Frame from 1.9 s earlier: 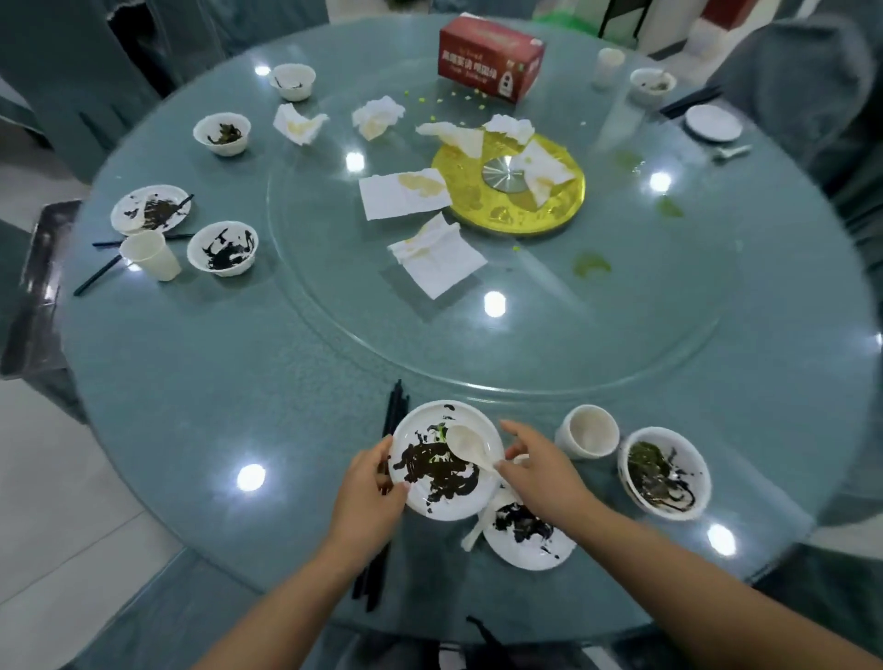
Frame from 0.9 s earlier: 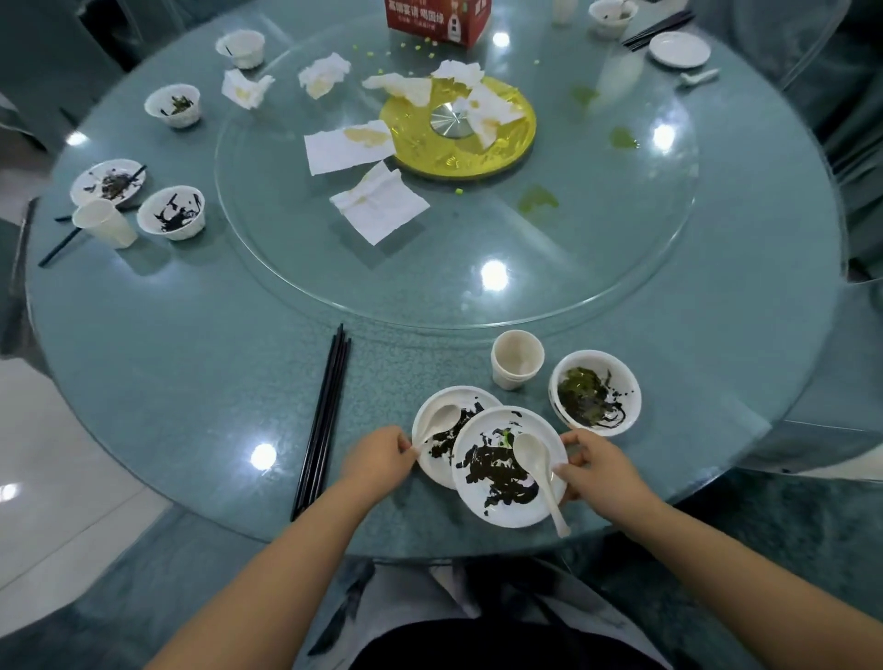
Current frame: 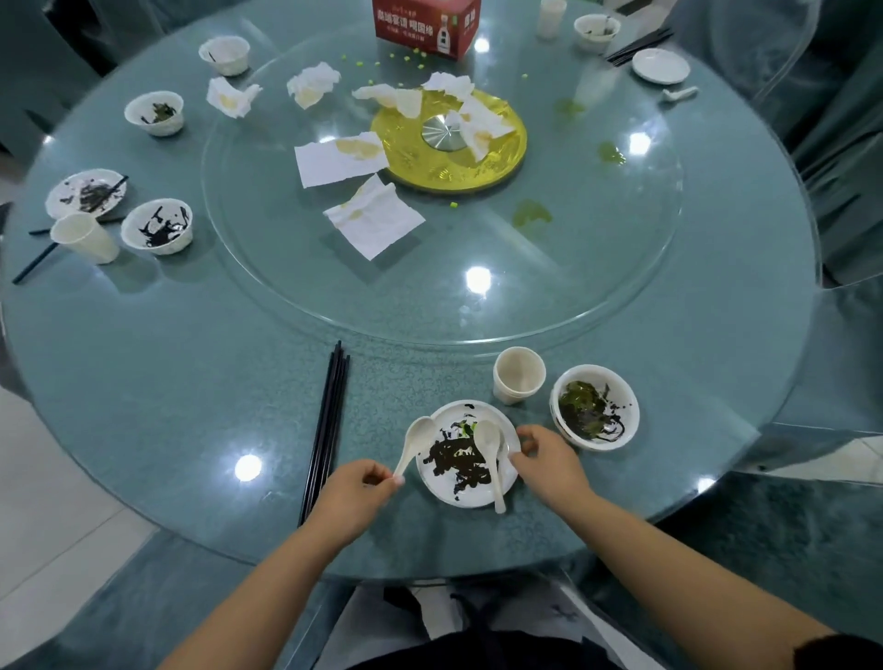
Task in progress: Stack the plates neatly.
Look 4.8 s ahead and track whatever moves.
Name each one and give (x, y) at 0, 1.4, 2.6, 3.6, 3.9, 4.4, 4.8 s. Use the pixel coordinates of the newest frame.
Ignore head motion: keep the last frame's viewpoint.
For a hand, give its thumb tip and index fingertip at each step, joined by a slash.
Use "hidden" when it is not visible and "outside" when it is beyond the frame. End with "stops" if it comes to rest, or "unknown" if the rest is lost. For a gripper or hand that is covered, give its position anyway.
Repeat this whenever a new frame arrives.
white soup spoon: (491, 453) (448, 410) (429, 439) (390, 425) (384, 427) (375, 420) (372, 440)
white soup spoon: (414, 443) (423, 405) (408, 431) hidden hidden hidden hidden
left hand: (403, 475)/(396, 486) (439, 445)/(441, 446) (412, 449)/(428, 444) (383, 441)/(386, 449) (373, 438)/(371, 437) (380, 424)/(356, 407) (379, 356)/(349, 312)
right hand: (511, 455)/(509, 438) (449, 432)/(445, 434) (436, 402)/(439, 400) (447, 416)/(445, 400) (485, 455)/(498, 424) (476, 438)/(494, 391) (444, 364)/(442, 318)

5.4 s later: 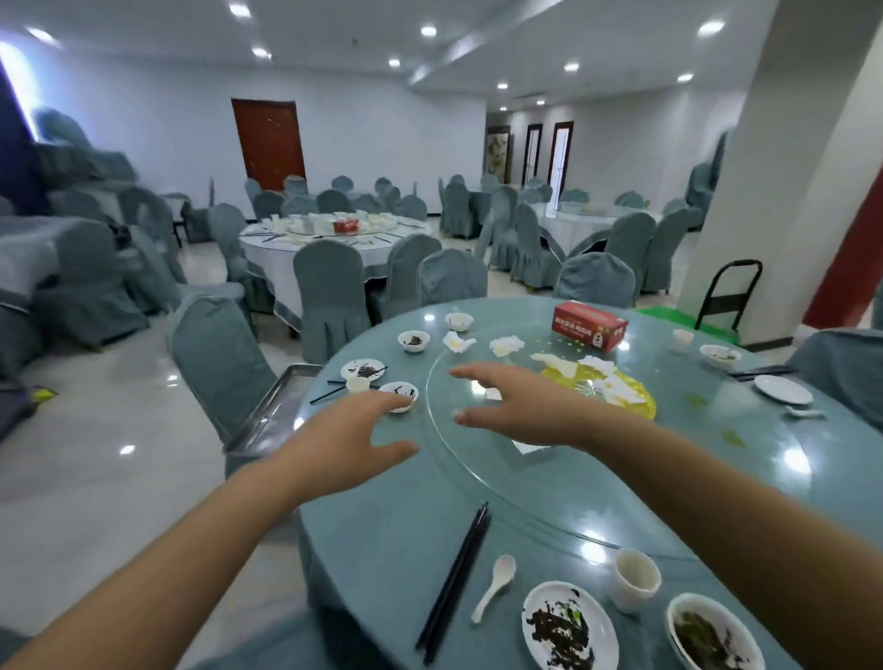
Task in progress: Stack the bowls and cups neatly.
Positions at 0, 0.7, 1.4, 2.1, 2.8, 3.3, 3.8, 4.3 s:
left hand: (420, 439)/(413, 390) outside outside outside (11, 335)/(57, 307) (113, 332)/(147, 313) (258, 317)/(280, 303) (322, 309)/(341, 298)
right hand: (451, 414)/(446, 365) outside outside outside (31, 336)/(76, 309) (131, 336)/(167, 320) (274, 326)/(301, 318) (342, 320)/(364, 317)

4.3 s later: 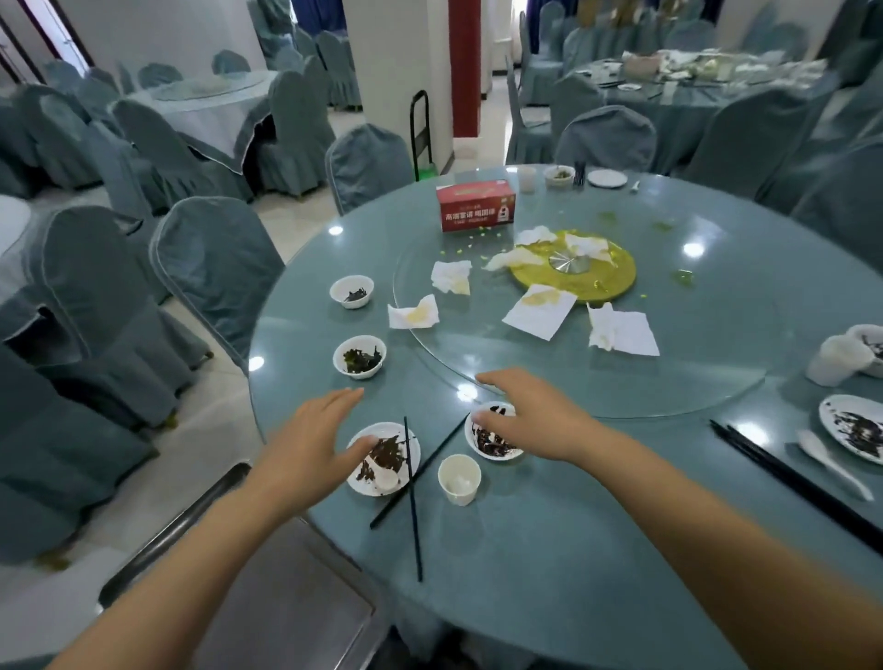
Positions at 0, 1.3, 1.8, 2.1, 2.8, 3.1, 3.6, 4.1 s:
small white bowl with dark scraps: (352, 290) (352, 290) (358, 300) (347, 313) (358, 354) (410, 353) (484, 402) (495, 420)
left hand: (377, 435)/(362, 384) (362, 314)/(348, 292) (353, 311)/(348, 305) (330, 316)/(331, 305) (343, 366)/(346, 355) (388, 364)/(392, 338) (464, 418)/(472, 397) (469, 427)/(474, 429)
right hand: (473, 411)/(474, 372) (442, 348)/(447, 327) (442, 349)/(450, 332) (435, 353)/(447, 342) (449, 372)/(462, 360) (454, 374)/(465, 363) (510, 414)/(511, 395) (516, 435)/(523, 414)

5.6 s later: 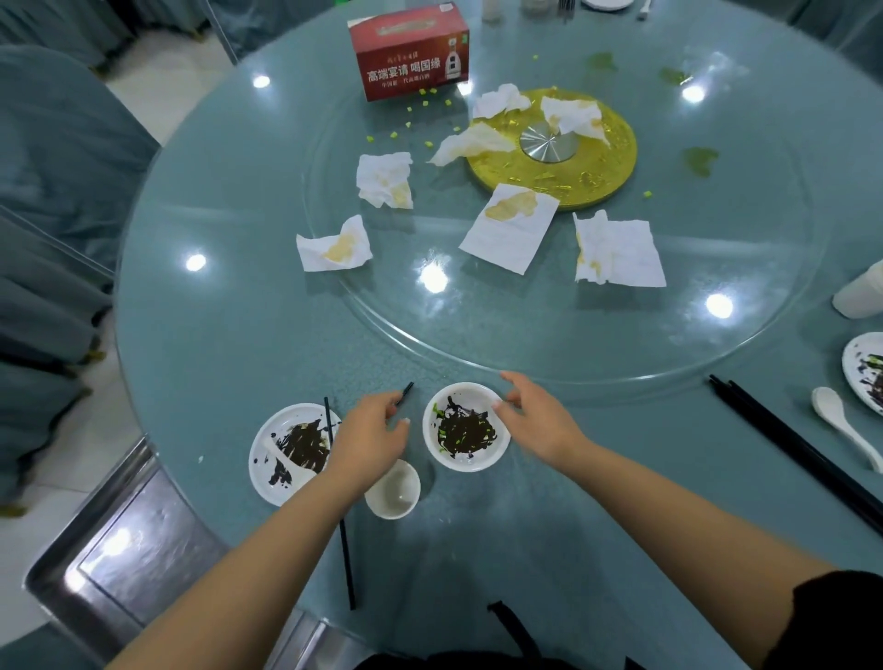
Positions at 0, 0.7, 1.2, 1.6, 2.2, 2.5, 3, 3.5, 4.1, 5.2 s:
black chopstick: (341, 511) (354, 500) (375, 462) (390, 452) (390, 466) (395, 457) (391, 429) (442, 400) (666, 421) (757, 452)
black chopstick: (404, 394) (404, 394) (404, 394) (404, 394) (376, 454) (380, 461) (397, 422) (453, 383) (652, 393) (756, 453)
left hand: (407, 416)/(400, 390) (334, 464)/(317, 485) (355, 426)/(340, 442) (371, 422)/(374, 427) (311, 519)/(300, 512) (310, 526)/(303, 529) (315, 490)/(308, 495) (335, 459)/(330, 458) (639, 515)/(673, 514) (720, 533)/(706, 454)
right hand: (493, 402)/(501, 371) (460, 424)/(456, 396) (399, 410)/(400, 398) (371, 390)/(375, 406) (365, 412)/(365, 428) (369, 409)/(368, 425) (381, 393)/(379, 408) (449, 361)/(445, 370) (790, 381)/(761, 376) (842, 523)/(839, 540)

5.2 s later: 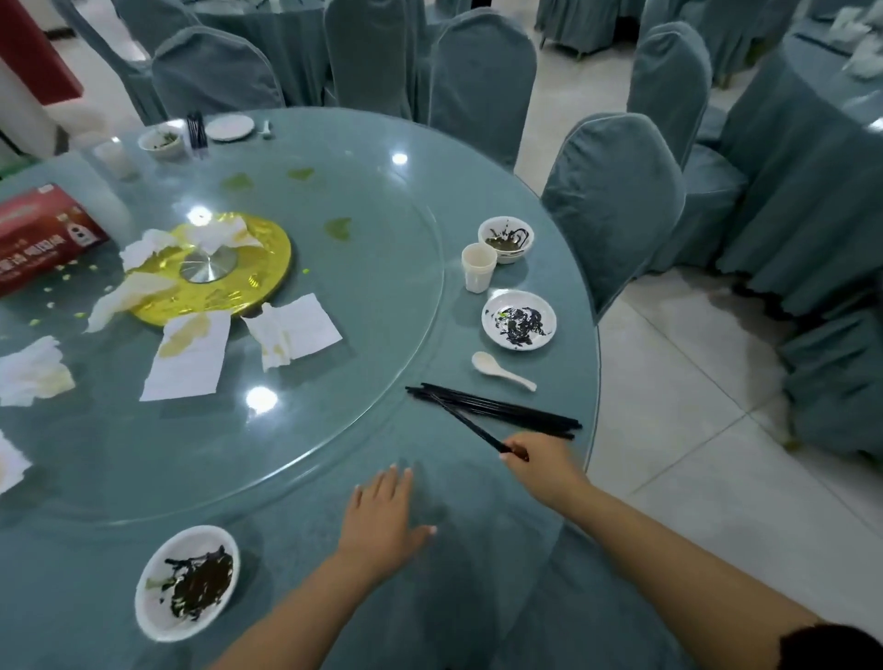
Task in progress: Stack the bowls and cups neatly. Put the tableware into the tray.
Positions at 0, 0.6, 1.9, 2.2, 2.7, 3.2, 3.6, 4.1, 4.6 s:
small white bowl with dark scraps: (188, 582) (188, 582) (188, 582) (188, 582) (178, 587) (190, 614) (182, 633) (142, 652) (143, 658)
white cup: outside outside outside outside outside (120, 625) (161, 636) stops
left hand: (435, 519)/(407, 459) (409, 518)/(358, 458) (234, 589)/(215, 546) outside/(125, 655) outside/(87, 659) (127, 646)/(106, 569) (175, 665)/(136, 572) outside outside
right hand: (502, 452)/(508, 465) (489, 442)/(486, 424) (321, 503)/(312, 465) (221, 581)/(208, 529) (188, 632)/(186, 533) (195, 658)/(198, 543) outside/(185, 562) outside/(109, 593) outside/(115, 594)

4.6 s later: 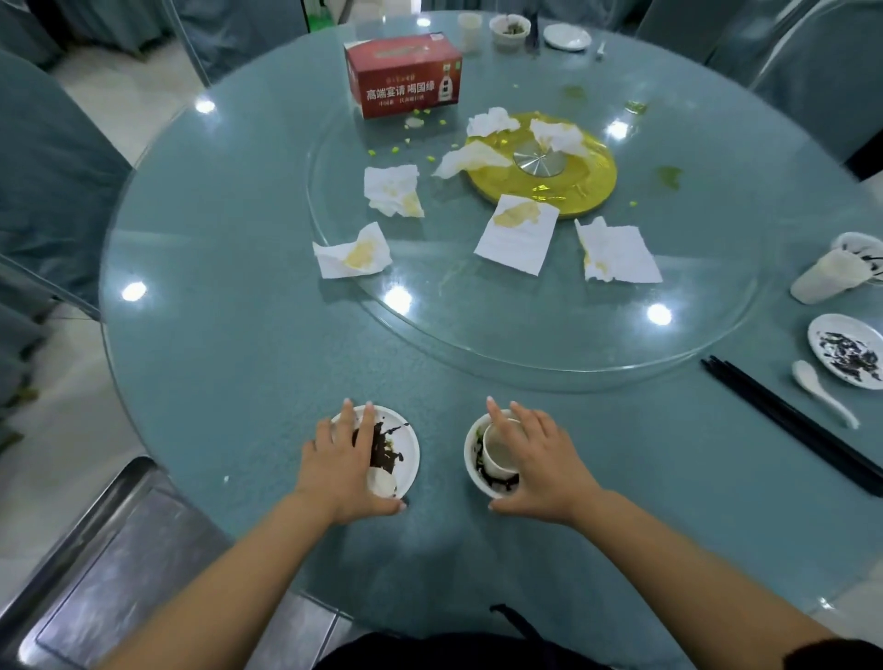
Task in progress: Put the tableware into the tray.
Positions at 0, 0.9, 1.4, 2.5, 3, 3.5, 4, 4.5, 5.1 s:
small white bowl with dark scraps: (495, 455) outside outside hidden hidden outside outside outside outside
white cup: (501, 450) outside outside hidden hidden outside outside outside outside
white plate with brown sauce: (375, 453) (725, 531) outside hidden outside outside outside outside outside
white soup spoon: (381, 482) outside outside hidden hidden outside outside outside outside
left hand: (406, 504)/(369, 403) outside/(820, 502) outside unknown
right hand: (491, 502)/(494, 395) outside outside unknown

